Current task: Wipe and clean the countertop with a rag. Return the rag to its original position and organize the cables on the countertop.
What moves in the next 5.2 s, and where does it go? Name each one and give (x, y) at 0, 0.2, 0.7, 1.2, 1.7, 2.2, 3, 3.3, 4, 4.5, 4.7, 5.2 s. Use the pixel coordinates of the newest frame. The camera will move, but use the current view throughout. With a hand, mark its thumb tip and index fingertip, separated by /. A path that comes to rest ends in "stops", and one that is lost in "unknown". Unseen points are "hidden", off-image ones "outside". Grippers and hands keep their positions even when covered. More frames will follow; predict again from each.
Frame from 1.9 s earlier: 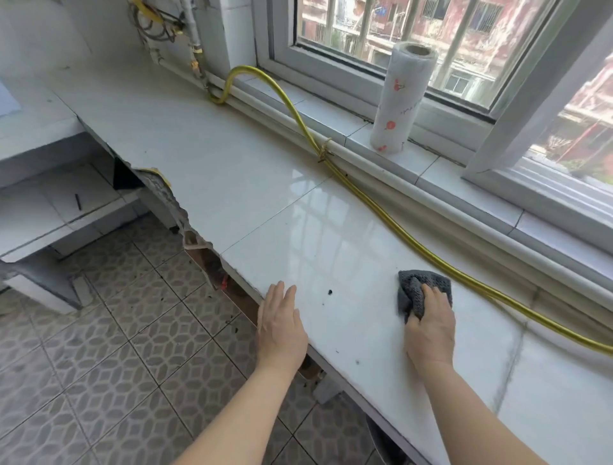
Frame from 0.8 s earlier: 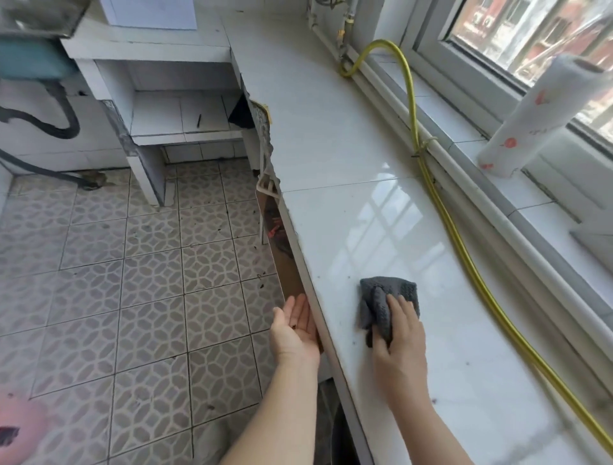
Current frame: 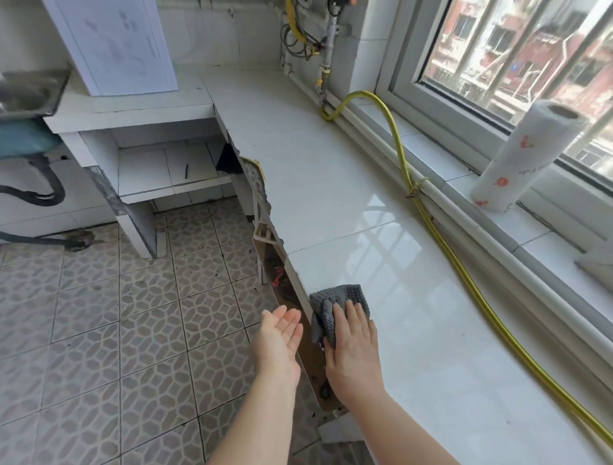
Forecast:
dark gray rag: (337, 307) (317, 262) (413, 292) (339, 229) (303, 225) (27, 331) outside outside outside (45, 119) (58, 94) (80, 107)
small dark crumb: hidden hidden hidden (216, 259) (180, 276) hidden hidden hidden hidden hidden hidden hidden
left hand: (266, 311)/(286, 308) (255, 274)/(275, 276) (263, 234)/(281, 238) (213, 238)/(231, 238) (172, 256)/(192, 253) outside outside outside outside (2, 75)/(21, 78) (53, 60)/(60, 68) (52, 51)/(59, 51)
right hand: (329, 337)/(335, 303) (308, 281)/(321, 252) (392, 304)/(416, 293) (327, 244)/(344, 224) (299, 248)/(306, 224) (47, 339)/(30, 334) outside outside outside (86, 122)/(101, 147) (118, 138)/(128, 118) (118, 139)/(113, 131)

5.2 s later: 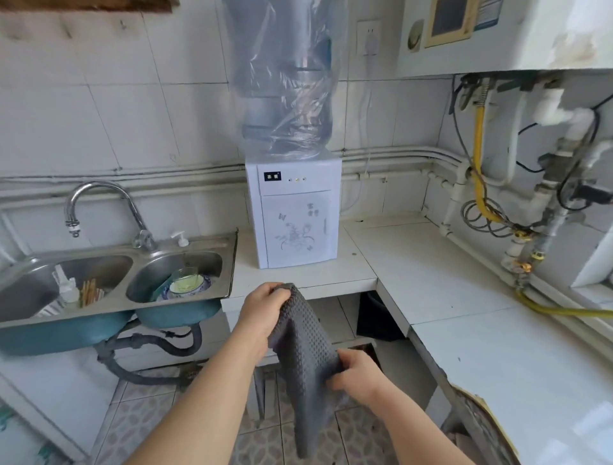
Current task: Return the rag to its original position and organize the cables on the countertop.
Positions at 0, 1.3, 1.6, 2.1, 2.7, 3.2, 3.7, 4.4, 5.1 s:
dark gray rag: (306, 360) (306, 266) (310, 274) (309, 271) (306, 263) (342, 262) hidden hidden hidden
left hand: (288, 291)/(293, 289) (297, 266)/(292, 253) (303, 273)/(298, 268) (305, 269)/(304, 260) (342, 265)/(344, 262) (412, 281)/(414, 278) (458, 309)/(461, 299) (525, 368)/(545, 362) outside
right hand: (331, 387)/(329, 378) (320, 271)/(321, 259) (321, 273)/(322, 265) (319, 277)/(324, 266) (386, 278)/(393, 272) (468, 325)/(478, 316) (488, 335)/(495, 328) (570, 421)/(602, 428) outside

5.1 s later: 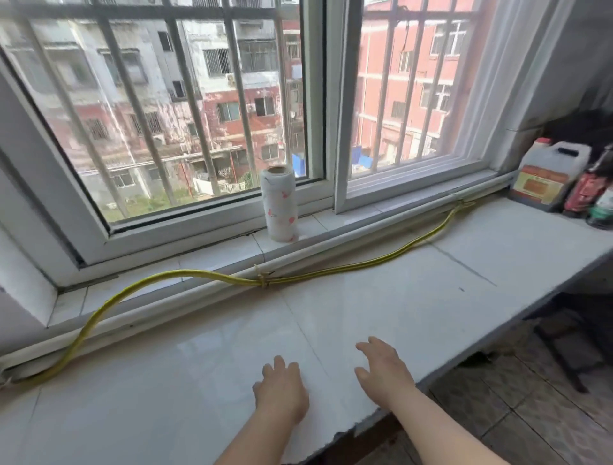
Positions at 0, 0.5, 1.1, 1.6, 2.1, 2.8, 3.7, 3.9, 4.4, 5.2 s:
long yellow gas hose: (330, 271) (330, 271) (330, 271) (361, 271) (349, 275) (344, 282) (332, 290) (327, 272) stops
left hand: (301, 382)/(295, 365) (382, 344)/(374, 328) (389, 278)/(377, 262) (373, 261)/(356, 248) (380, 256)/(360, 251) (372, 254)/(353, 251) (369, 261)/(350, 258) (376, 260)/(355, 255) (417, 256)/(395, 248) (519, 234)/(497, 225)
right hand: (358, 360)/(357, 335) (431, 333)/(427, 312) (431, 281)/(427, 269) (408, 247)/(404, 239) (404, 242)/(394, 230) (424, 227)/(422, 227) (429, 227)/(425, 224) (435, 228)/(429, 226) (461, 238)/(454, 229) (568, 226)/(560, 221)

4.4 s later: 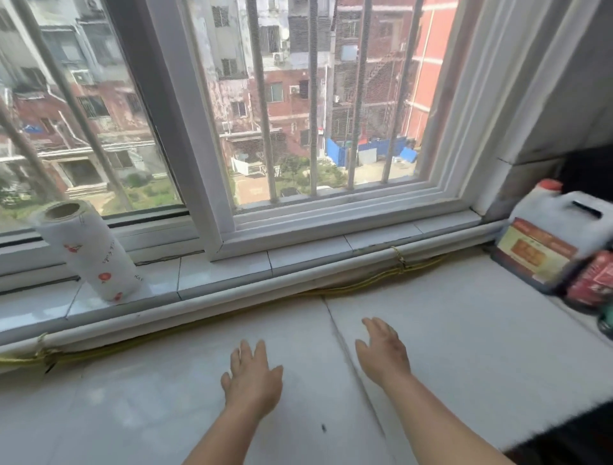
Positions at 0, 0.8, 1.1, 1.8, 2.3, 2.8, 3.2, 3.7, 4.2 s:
dark soy sauce bottle with red label: (594, 281) (594, 281) (594, 281) (612, 283) (600, 287) outside outside (608, 277) (608, 277)
clear plastic bottle with green cap: (607, 321) (607, 321) (607, 321) outside outside outside outside stops
left hand: (275, 359)/(257, 335) (446, 356)/(423, 326) (580, 324)/(551, 297) outside outside outside outside outside outside
right hand: (361, 336)/(365, 314) (541, 361)/(535, 341) outside outside outside outside outside outside outside

